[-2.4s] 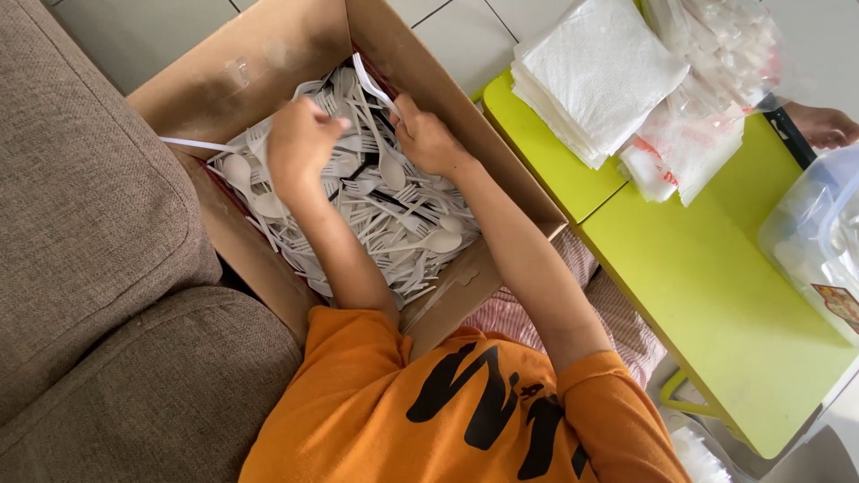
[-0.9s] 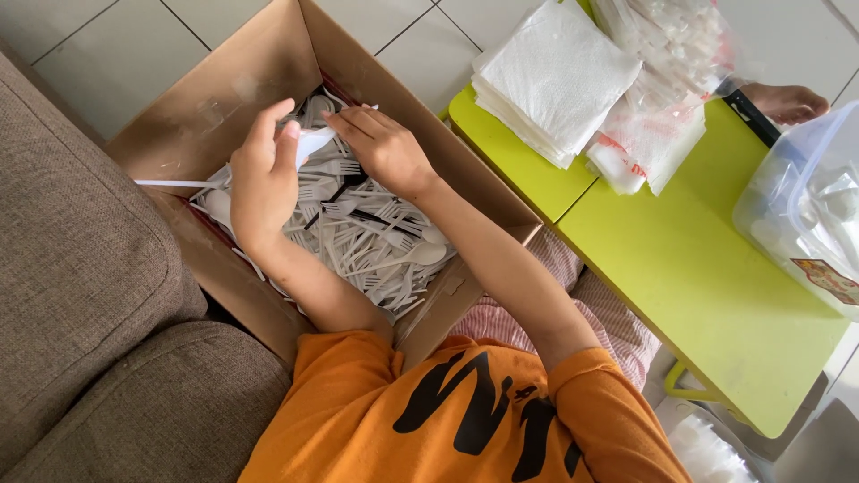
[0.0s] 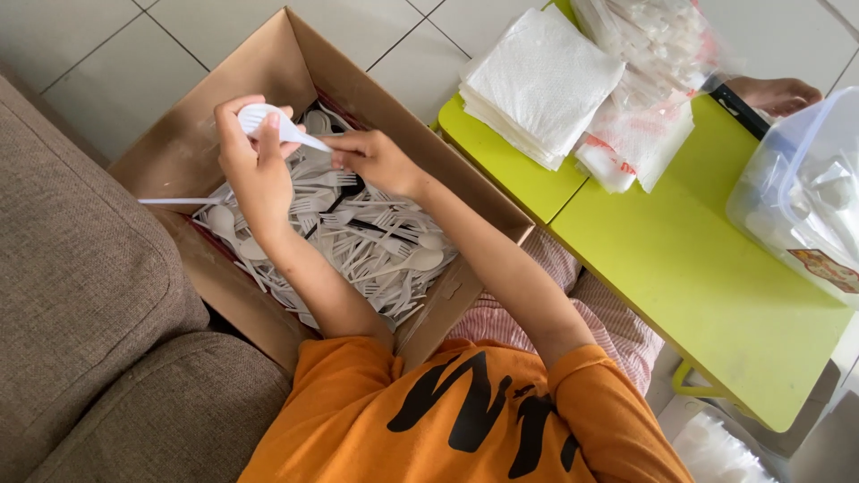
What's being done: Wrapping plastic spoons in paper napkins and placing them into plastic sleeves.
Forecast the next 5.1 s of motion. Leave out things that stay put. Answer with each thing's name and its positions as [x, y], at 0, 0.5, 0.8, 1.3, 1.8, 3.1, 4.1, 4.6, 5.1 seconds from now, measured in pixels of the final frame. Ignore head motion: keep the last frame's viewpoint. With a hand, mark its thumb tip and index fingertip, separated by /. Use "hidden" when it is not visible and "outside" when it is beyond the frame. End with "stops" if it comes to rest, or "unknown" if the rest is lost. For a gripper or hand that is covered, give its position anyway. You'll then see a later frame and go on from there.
white plastic spoon and fork set: [295, 136] [637, 140] [611, 155] [621, 163] outside outside [689, 304] stops
white paper napkin: [544, 78] [544, 78] [544, 78] [578, 88] [752, 184] [684, 273] [701, 278] stops
left hand: [269, 115]/[258, 97] [484, 92]/[474, 76] [506, 89]/[483, 73] [533, 81]/[534, 72] [712, 223]/[766, 218] [672, 317]/[699, 277] [695, 299]/[684, 295] [675, 293]/[682, 296] [681, 287]/[679, 291]
right hand: [340, 157]/[316, 139] [612, 190]/[610, 162] [609, 201]/[607, 176] [619, 210]/[617, 187] outside outside [712, 330]/[717, 325] [722, 333]/[730, 332] [725, 334]/[739, 330]

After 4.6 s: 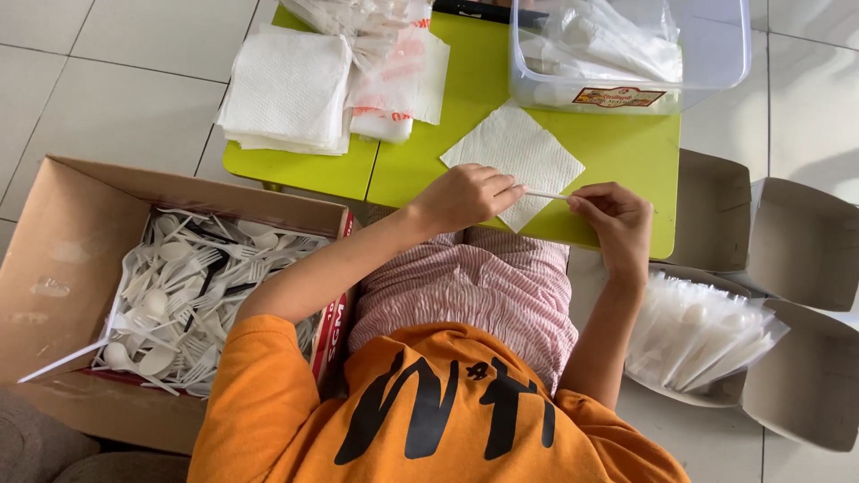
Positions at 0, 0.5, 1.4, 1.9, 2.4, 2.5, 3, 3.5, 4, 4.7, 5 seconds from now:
white plastic spoon and fork set: [529, 192] [530, 188] [528, 188] [522, 192] [521, 193] [520, 194] [518, 196] [518, 197] [519, 195] [513, 190] [512, 186]
left hand: [510, 188]/[517, 187] [509, 180]/[511, 185] [510, 184]/[509, 188] [505, 189]/[503, 195] [503, 190]/[503, 194] [503, 191]/[502, 194] [501, 192]/[497, 199] [499, 192]/[501, 198] [492, 195]/[501, 197] [475, 196]/[502, 193] [471, 185]/[499, 177]
right hand: [563, 199]/[570, 194] [565, 199]/[577, 188] [563, 202]/[566, 195] [566, 202]/[560, 192] [581, 206]/[561, 189] [578, 208]/[557, 192] [507, 226]/[540, 181] [520, 221]/[542, 171] [528, 208]/[551, 172] [517, 197]/[514, 191] [517, 186]/[513, 183]

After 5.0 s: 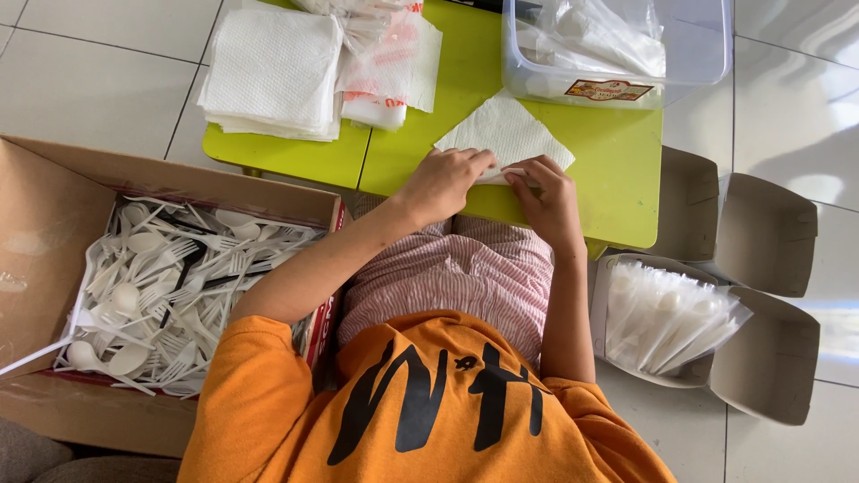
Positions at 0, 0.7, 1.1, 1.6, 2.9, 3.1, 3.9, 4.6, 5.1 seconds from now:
white paper napkin: [505, 140] [499, 144] [502, 142] [504, 150] [503, 147] [505, 149] [509, 152] [504, 162] [506, 160]
left hand: [459, 176]/[487, 168] [462, 182]/[479, 183] [462, 180]/[473, 183] [473, 183]/[471, 180] [471, 166]/[469, 166] [475, 180]/[475, 163] [463, 174]/[476, 163] [467, 184]/[467, 159] [466, 171]/[463, 161]
right hand: [507, 177]/[503, 173] [514, 167]/[517, 141] [490, 191]/[495, 176] [502, 200]/[496, 180] [509, 194]/[495, 170] [516, 196]/[499, 171] [533, 190]/[528, 177] stops

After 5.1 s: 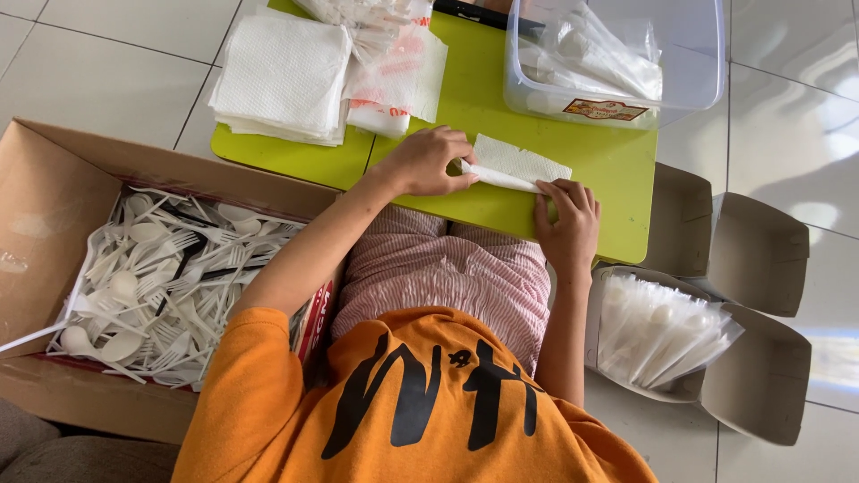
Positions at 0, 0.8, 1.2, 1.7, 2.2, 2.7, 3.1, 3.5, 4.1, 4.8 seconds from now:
white plastic spoon and fork set: [507, 180] [505, 178] [509, 177] [507, 175] [507, 176] [503, 180] [501, 178] [504, 179] [515, 183] [523, 171]
left hand: [473, 176]/[471, 167] [472, 158]/[472, 150] [470, 159]/[472, 159] [463, 174]/[473, 158] [465, 165]/[476, 155] [458, 160]/[470, 157] [444, 171]/[459, 168] [460, 165]/[465, 156] [479, 144]/[481, 129] [486, 144]/[489, 129]

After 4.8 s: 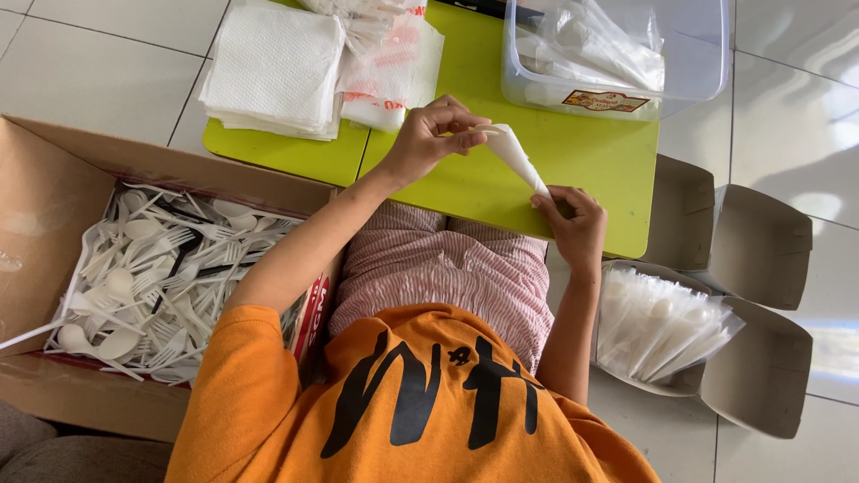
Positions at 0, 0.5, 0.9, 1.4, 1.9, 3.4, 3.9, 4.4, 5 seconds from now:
white plastic spoon and fork set: [521, 164] [512, 166] [504, 167] [502, 150] [571, 104] [571, 109] [580, 117] [616, 139] [607, 152]
white paper napkin: [517, 158] [506, 159] [498, 163] [497, 146] [575, 98] [575, 101] [586, 107] [627, 134] [616, 148]
clear plastic sleeve: hidden hidden hidden hidden hidden [382, 73] [397, 162] [513, 266] [511, 251]
left hand: [482, 137]/[485, 122] [480, 135]/[467, 136] [471, 125]/[450, 142] [461, 105]/[458, 119] [392, 121]/[386, 80] [402, 151]/[413, 96] [433, 167]/[447, 172] [510, 215]/[513, 210] [514, 185]/[513, 183]
right hand: [535, 200]/[540, 192] [529, 199]/[540, 187] [537, 192]/[543, 188] [525, 180]/[532, 174] [531, 157]/[530, 159] [531, 165]/[535, 172] [533, 170]/[537, 174] [553, 165]/[564, 160] [536, 174]/[547, 168]

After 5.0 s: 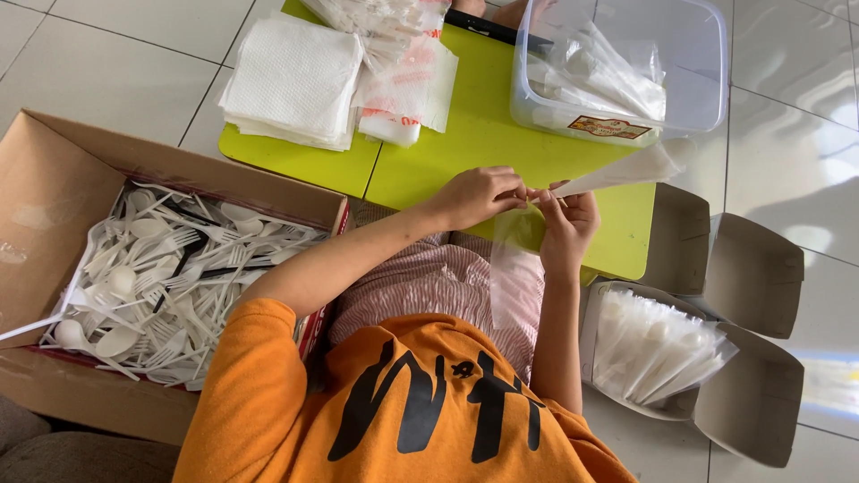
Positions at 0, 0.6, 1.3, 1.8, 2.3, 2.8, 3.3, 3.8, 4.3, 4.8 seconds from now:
white plastic spoon and fork set: [615, 174] [602, 169] [606, 174] [596, 170] [601, 172] [601, 201] [593, 200] [579, 178] [574, 180] [551, 188]
white paper napkin: [624, 170] [614, 165] [615, 170] [606, 166] [609, 168] [607, 201] [600, 201] [588, 175] [584, 174] [560, 180]
clear plastic sleeve: [517, 266] [499, 260] [484, 254] [496, 247] [496, 246] [504, 244] [501, 245] [499, 242] [509, 236] [501, 237]
left hand: [522, 201]/[521, 200] [509, 196]/[510, 189] [510, 205]/[511, 204] [514, 207]/[513, 205] [520, 210]/[521, 195] [527, 206]/[532, 189] [527, 203]/[537, 172] [526, 201]/[539, 156] [533, 207]/[537, 157] [532, 213]/[539, 168]
right hand: [545, 192]/[556, 187] [536, 190]/[547, 184] [533, 195]/[546, 188] [526, 195]/[540, 189] [532, 193]/[542, 189] [520, 208]/[532, 204] [529, 203]/[538, 194] [537, 199]/[545, 190] [541, 199]/[541, 187] [559, 195]/[561, 181]

